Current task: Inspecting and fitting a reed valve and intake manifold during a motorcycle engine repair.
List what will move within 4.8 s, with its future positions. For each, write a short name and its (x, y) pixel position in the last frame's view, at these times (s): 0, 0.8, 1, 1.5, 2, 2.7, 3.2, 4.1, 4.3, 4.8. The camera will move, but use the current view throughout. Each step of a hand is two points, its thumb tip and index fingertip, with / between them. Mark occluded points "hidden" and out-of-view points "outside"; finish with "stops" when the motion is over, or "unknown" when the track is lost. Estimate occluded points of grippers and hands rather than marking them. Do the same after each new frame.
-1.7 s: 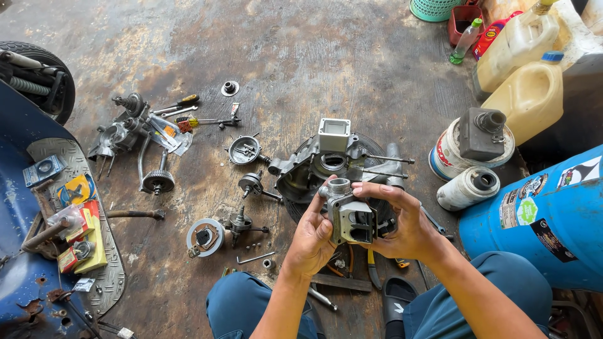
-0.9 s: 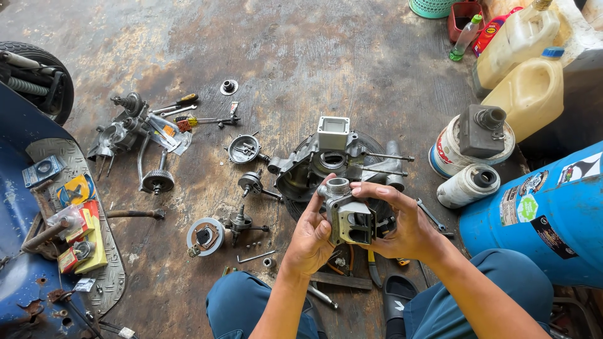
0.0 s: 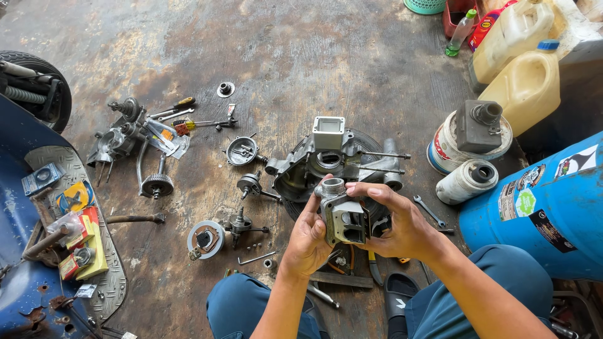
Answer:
reed valve block: (348, 223) (347, 224) (348, 224) (353, 222) (361, 218) stops
left hand: (316, 220)/(326, 175) (318, 220)/(326, 176) (317, 220)/(326, 176) (322, 221)/(323, 175) (337, 222)/(320, 175) (337, 220)/(320, 176) (332, 220)/(321, 176) stops
right hand: (347, 235)/(368, 192) (348, 237)/(367, 192) (348, 238)/(367, 193) (349, 234)/(366, 191) (349, 229)/(366, 185) (349, 229)/(358, 186) (349, 230)/(356, 188) stops

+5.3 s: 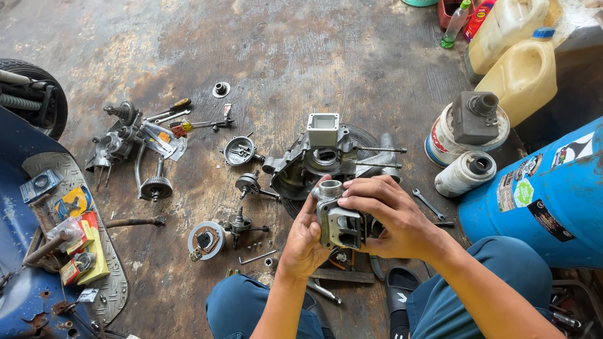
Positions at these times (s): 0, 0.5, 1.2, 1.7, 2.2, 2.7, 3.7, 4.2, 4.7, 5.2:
reed valve block: (345, 228) (344, 230) (346, 225) (347, 222) (351, 221) (376, 217) (394, 212) (376, 226) stops
cast intake manifold with round neck: (328, 196) (330, 197) (331, 193) (331, 192) (334, 191) (357, 189) (381, 184) (366, 196) stops
flat square flange manifold with pipe: hidden hidden hidden hidden hidden (340, 222) (331, 208) (325, 217) (321, 224) (329, 223)
left hand: (314, 222)/(324, 176) (315, 225)/(329, 178) (316, 220)/(328, 176) (317, 217)/(328, 178) (323, 217)/(328, 174) (336, 206)/(332, 195) (318, 215)/(325, 198) (310, 225)/(320, 206) (303, 226)/(322, 208) (313, 227)/(323, 207)
right hand: (342, 234)/(344, 202) (345, 233)/(346, 204) (347, 233)/(344, 198) (344, 235)/(344, 193) (346, 235)/(343, 192) (366, 229)/(371, 188) (384, 219)/(392, 184) (379, 245)/(373, 200) stops

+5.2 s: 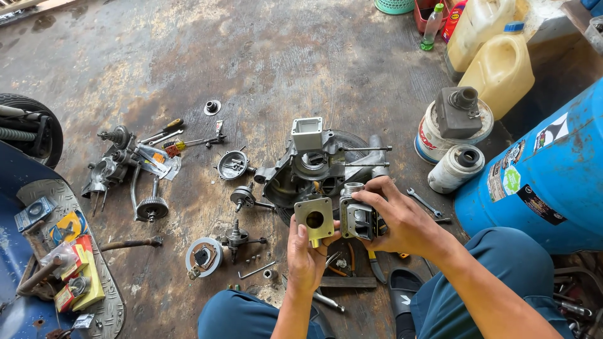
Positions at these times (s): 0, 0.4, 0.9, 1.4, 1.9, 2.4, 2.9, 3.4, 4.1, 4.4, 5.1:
reed valve block: (360, 220) (360, 219) (362, 217) (380, 197) (381, 203) (375, 205) (374, 212) (363, 247) (356, 248) (353, 246) (347, 247)
cast intake manifold with round neck: (351, 192) (351, 191) (353, 191) (369, 173) (370, 178) (365, 179) (362, 186) (339, 219) (331, 221) (332, 219) (332, 216)
flat square flange manifold with pipe: (315, 219) (313, 219) (313, 221) (328, 216) (335, 220) (335, 221) (329, 220) stops
left hand: (302, 226)/(312, 207) (309, 226)/(311, 207) (295, 228)/(314, 209) (323, 224)/(324, 205) (332, 229)/(328, 216) (330, 230)/(325, 213) (325, 234)/(309, 209) (321, 247)/(352, 222) (331, 252)/(346, 227) (327, 249)/(347, 227) (315, 240)/(342, 230)
right hand: (369, 241)/(355, 195) (368, 241)/(355, 194) (366, 237)/(357, 193) (377, 214)/(377, 171) (377, 217)/(378, 176) (372, 220)/(372, 179) (371, 228)/(369, 186) (362, 264)/(349, 217) (358, 261)/(341, 219) stops

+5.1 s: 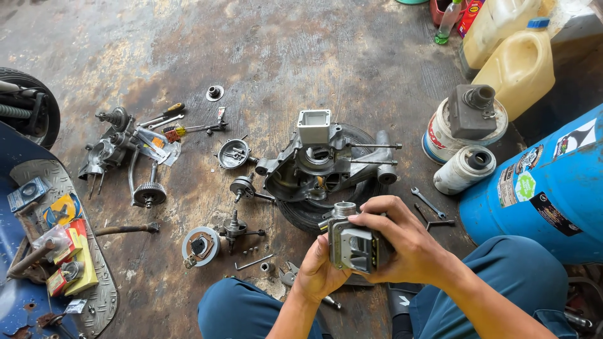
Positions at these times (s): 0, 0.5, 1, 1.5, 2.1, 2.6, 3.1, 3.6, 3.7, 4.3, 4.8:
reed valve block: (355, 248) (407, 203) (407, 204) (410, 198) (387, 208) (384, 224) (373, 255) (383, 234) stops
cast intake manifold with round neck: (341, 215) (337, 228) (336, 229) (286, 206) (305, 215) (308, 222) (311, 230) (307, 227) (308, 227) (310, 234) (308, 233)
left hand: (322, 239)/(350, 229) (312, 224)/(350, 208) (311, 225)/(351, 210) (272, 214)/(290, 195) (281, 218)/(309, 208) (282, 227)/(312, 212) (288, 240)/(321, 215) (285, 234)/(315, 214) (286, 235)/(318, 215) (286, 241)/(320, 216) (284, 241)/(318, 218)
right hand: (365, 265)/(353, 218) (390, 240)/(389, 182) (391, 241)/(388, 184) (389, 234)/(392, 176) (370, 239)/(381, 182) (368, 251)/(371, 196) (377, 276)/(361, 225) (379, 256)/(375, 205) stops

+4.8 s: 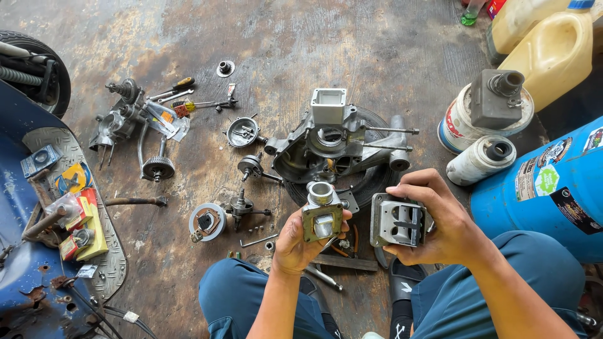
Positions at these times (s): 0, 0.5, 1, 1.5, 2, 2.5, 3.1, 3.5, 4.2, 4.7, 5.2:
left hand: (297, 221)/(332, 200) (298, 220)/(333, 201) (298, 220)/(334, 202) (299, 218)/(333, 198) (301, 219)/(334, 198) (302, 219)/(336, 201) (303, 221)/(336, 188) stops

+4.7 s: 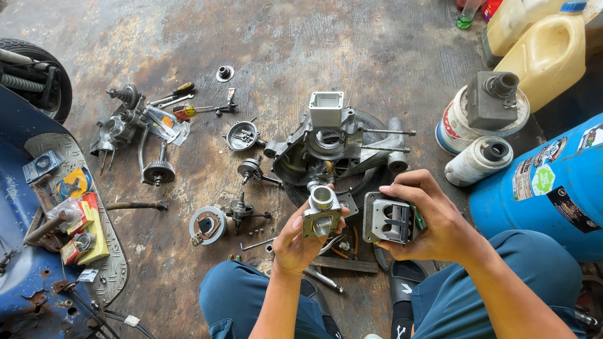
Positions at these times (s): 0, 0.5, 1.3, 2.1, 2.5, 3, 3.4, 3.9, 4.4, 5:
reed valve block: (389, 220) (390, 218) (397, 205) (386, 206) (378, 209) (369, 208) (350, 214) (362, 209) (375, 201) (382, 203)
cast intake manifold with round neck: (321, 213) (324, 211) (335, 200) (303, 195) (321, 203) (284, 200) (279, 221) (291, 222) (292, 226) (298, 222)
left hand: (301, 220)/(330, 187) (303, 220)/(331, 188) (350, 217)/(328, 182) (291, 195)/(302, 181) (316, 201)/(311, 181) (276, 188)/(268, 192) (285, 213)/(281, 224) (307, 223)/(292, 229) (303, 227)/(283, 230) (333, 199)/(326, 191)
right hand: (385, 240)/(385, 189) (386, 237)/(386, 188) (384, 223)/(393, 174) (376, 223)/(383, 176) (372, 228)/(375, 181) (366, 229)/(366, 180) (352, 238)/(347, 186) (360, 226)/(356, 179) (369, 220)/(371, 171) (378, 221)/(383, 172)

